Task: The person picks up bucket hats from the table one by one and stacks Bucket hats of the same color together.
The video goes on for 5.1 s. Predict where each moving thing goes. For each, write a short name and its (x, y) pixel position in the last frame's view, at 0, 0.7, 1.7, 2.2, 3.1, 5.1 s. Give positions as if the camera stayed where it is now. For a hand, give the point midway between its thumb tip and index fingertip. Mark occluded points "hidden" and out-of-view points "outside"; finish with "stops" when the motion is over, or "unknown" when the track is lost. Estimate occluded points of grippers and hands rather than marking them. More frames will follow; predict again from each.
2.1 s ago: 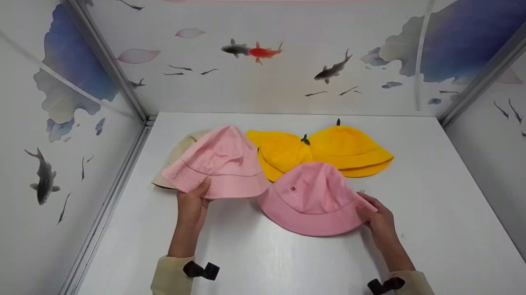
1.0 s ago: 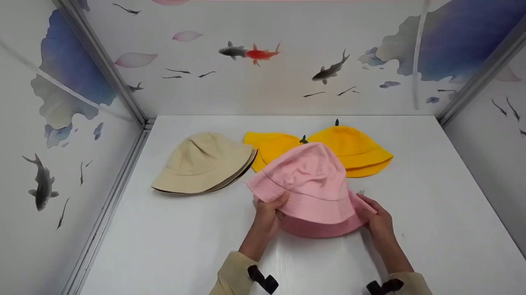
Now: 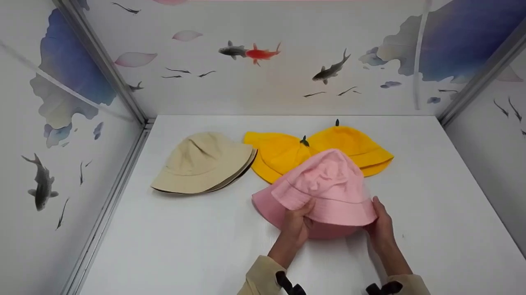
light pink bucket hat: (326, 188) (315, 196) (314, 199) (313, 198) (316, 197) hidden
darker pink bucket hat: (284, 216) (315, 234) (314, 234) (311, 235) (311, 233) hidden
left hand: (316, 196) (289, 201) (272, 198) (270, 198) (272, 197) (272, 180)
right hand: (372, 195) (364, 199) (361, 201) (362, 203) (350, 208) unknown

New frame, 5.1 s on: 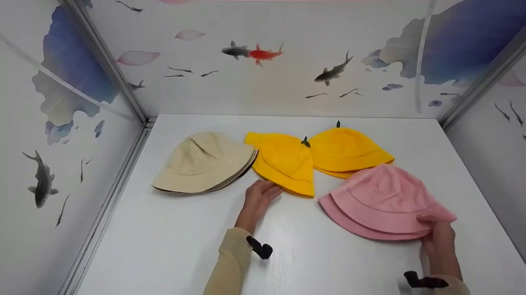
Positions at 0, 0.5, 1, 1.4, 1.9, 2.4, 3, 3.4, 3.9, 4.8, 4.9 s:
darker pink bucket hat: hidden hidden hidden (377, 232) (398, 241) stops
yellow bucket hat with sprout: (284, 162) (287, 160) (287, 160) (286, 162) (293, 158) (299, 158) (304, 167) (306, 174) (303, 185) (293, 192) (291, 192)
left hand: (272, 181) (277, 174) (283, 173) (286, 177) (289, 172) (292, 168) (300, 176) (299, 185) (289, 186) (255, 178) (254, 180)

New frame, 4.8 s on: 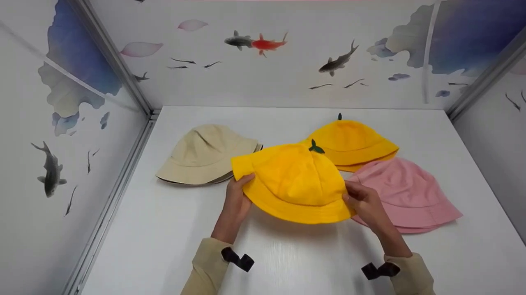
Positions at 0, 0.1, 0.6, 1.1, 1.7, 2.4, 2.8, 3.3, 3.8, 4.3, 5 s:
yellow bucket hat with sprout: (296, 183) (294, 183) (291, 181) (285, 180) (277, 182) (267, 188) (266, 191) stops
left hand: (259, 169) (257, 170) (252, 174) (246, 177) (239, 182) (233, 190) (231, 192) (229, 194) stops
right hand: (343, 188) (343, 187) (343, 181) (336, 185) (332, 187) (326, 187) (334, 178) (358, 153) (375, 139) (386, 139) (388, 154)

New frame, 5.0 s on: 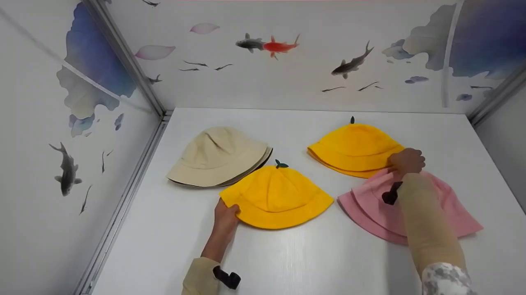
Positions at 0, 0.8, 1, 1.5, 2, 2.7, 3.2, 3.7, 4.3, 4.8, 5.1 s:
yellow bucket hat with sprout: (277, 197) (276, 197) (277, 197) (277, 196) (281, 196) (282, 201) (283, 216) (280, 223) stops
nested yellow bucket hats: (358, 150) (349, 147) (346, 146) (343, 135) (342, 131) (300, 146) (272, 175) (275, 187) stops
left hand: (240, 200) (240, 201) (240, 200) (241, 194) (243, 189) (242, 184) (238, 183) (240, 194) stops

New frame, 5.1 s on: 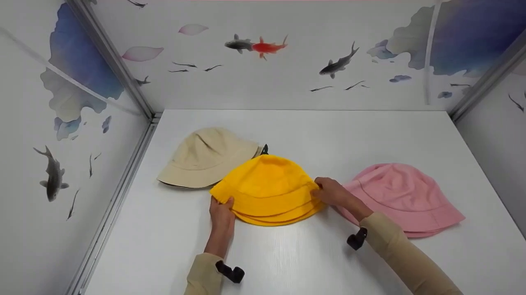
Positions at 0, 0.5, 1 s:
yellow bucket hat with sprout: (271, 221) (276, 219) (284, 211)
nested yellow bucket hats: (268, 188) (278, 186) (285, 179)
left hand: (231, 192) (239, 194) (247, 190)
right hand: (315, 191) (320, 172) (327, 161)

